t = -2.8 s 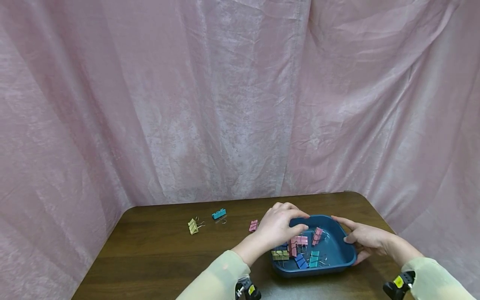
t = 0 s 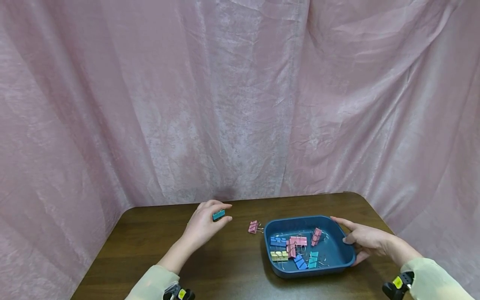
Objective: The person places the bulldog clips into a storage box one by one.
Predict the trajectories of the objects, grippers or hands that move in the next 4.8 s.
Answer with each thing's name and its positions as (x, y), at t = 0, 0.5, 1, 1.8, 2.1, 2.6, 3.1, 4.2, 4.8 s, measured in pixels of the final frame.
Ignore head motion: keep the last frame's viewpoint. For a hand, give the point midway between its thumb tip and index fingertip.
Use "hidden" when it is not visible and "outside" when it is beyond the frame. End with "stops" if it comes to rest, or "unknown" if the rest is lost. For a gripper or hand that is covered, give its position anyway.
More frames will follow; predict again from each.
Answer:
left hand: (230, 211) (216, 212) (204, 209) (195, 211) (193, 213) (192, 216) (192, 219) stops

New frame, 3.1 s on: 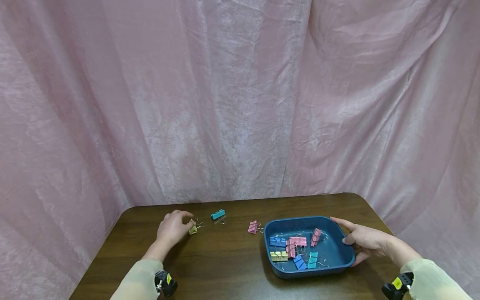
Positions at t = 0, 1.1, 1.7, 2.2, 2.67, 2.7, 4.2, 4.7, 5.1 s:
yellow bulldog clip: (193, 228) (194, 229) (193, 229) (191, 229) (190, 228) (190, 228) (195, 221) (198, 220) (201, 220)

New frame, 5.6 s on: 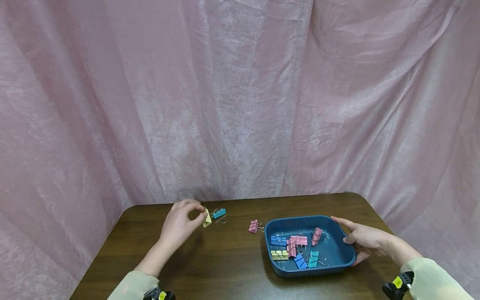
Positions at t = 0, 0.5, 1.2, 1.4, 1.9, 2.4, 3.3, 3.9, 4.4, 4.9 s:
yellow bulldog clip: (207, 218) (218, 219) (230, 222) (235, 223) (248, 227) (261, 231) (280, 240) (290, 248) (293, 254) (287, 262)
left hand: (204, 213) (215, 214) (228, 218) (232, 219) (246, 221) (259, 225) (278, 234) (287, 241) (291, 246) (292, 246)

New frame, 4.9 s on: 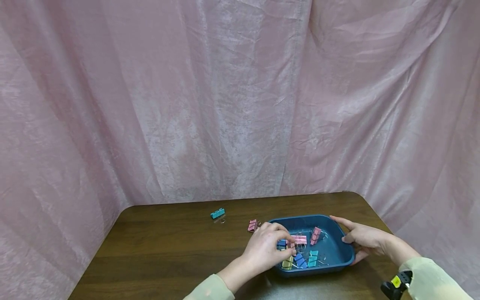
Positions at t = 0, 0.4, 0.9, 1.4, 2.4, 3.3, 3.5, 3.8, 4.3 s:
left hand: (292, 245) (289, 241) (287, 234) (282, 227) (258, 214) (233, 207) (228, 206) (224, 206) (220, 207)

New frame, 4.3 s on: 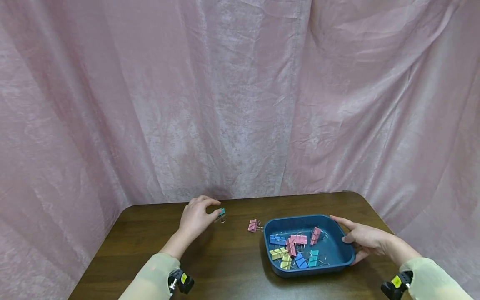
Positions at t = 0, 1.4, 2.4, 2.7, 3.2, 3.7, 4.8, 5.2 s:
left hand: (220, 207) (216, 210) (217, 211) (217, 211) (218, 212) (216, 212) (211, 210) (212, 207)

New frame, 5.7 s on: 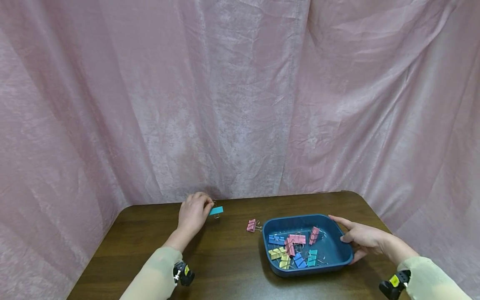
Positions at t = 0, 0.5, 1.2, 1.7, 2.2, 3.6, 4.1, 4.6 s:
teal bulldog clip: (216, 211) (217, 210) (224, 209) (230, 208) (239, 208) (264, 208) (272, 211) hidden
left hand: (211, 204) (212, 204) (219, 203) (224, 202) (232, 202) (257, 201) (266, 204) unknown

